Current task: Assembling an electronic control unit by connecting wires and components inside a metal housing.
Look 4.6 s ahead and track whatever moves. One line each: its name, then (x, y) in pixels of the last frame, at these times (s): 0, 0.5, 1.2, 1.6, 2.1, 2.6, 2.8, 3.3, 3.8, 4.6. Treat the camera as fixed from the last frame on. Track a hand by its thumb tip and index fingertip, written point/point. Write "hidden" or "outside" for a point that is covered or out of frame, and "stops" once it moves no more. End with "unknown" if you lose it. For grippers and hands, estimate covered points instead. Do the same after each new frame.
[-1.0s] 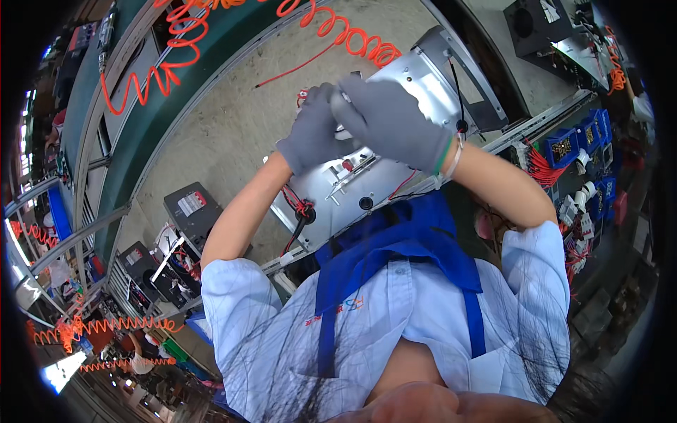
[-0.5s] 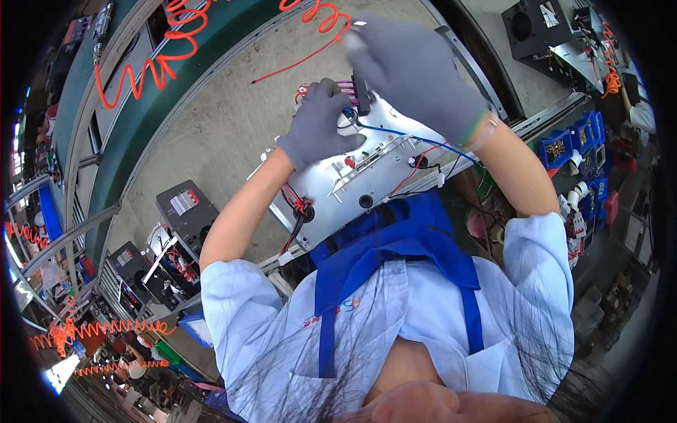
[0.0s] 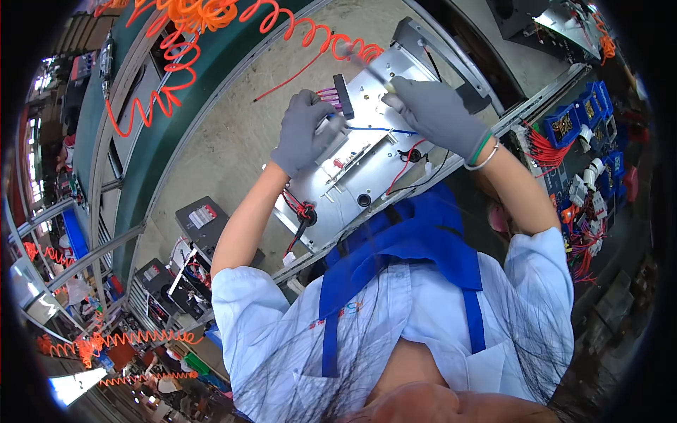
small metal wrench: (367, 69) (352, 124) (343, 126) (322, 87) (356, 129) (354, 131) (354, 130) (348, 126) (327, 102) (327, 132)
left hand: (344, 131)/(333, 113) (349, 140)/(333, 113) (350, 139)/(334, 112) (352, 137)/(332, 114) (350, 138)/(333, 116) (349, 139)/(331, 117) (349, 138)/(332, 116) (351, 140)/(333, 116) (351, 138)/(334, 110) (337, 130)/(313, 105)
right hand: (390, 104)/(399, 100) (374, 141)/(384, 137) (351, 133)/(352, 120) (300, 72)/(306, 70) (375, 137)/(372, 120) (378, 150)/(374, 133) (378, 148)/(375, 133) (367, 144)/(369, 130) (300, 78)/(310, 73) (276, 59)/(280, 52)

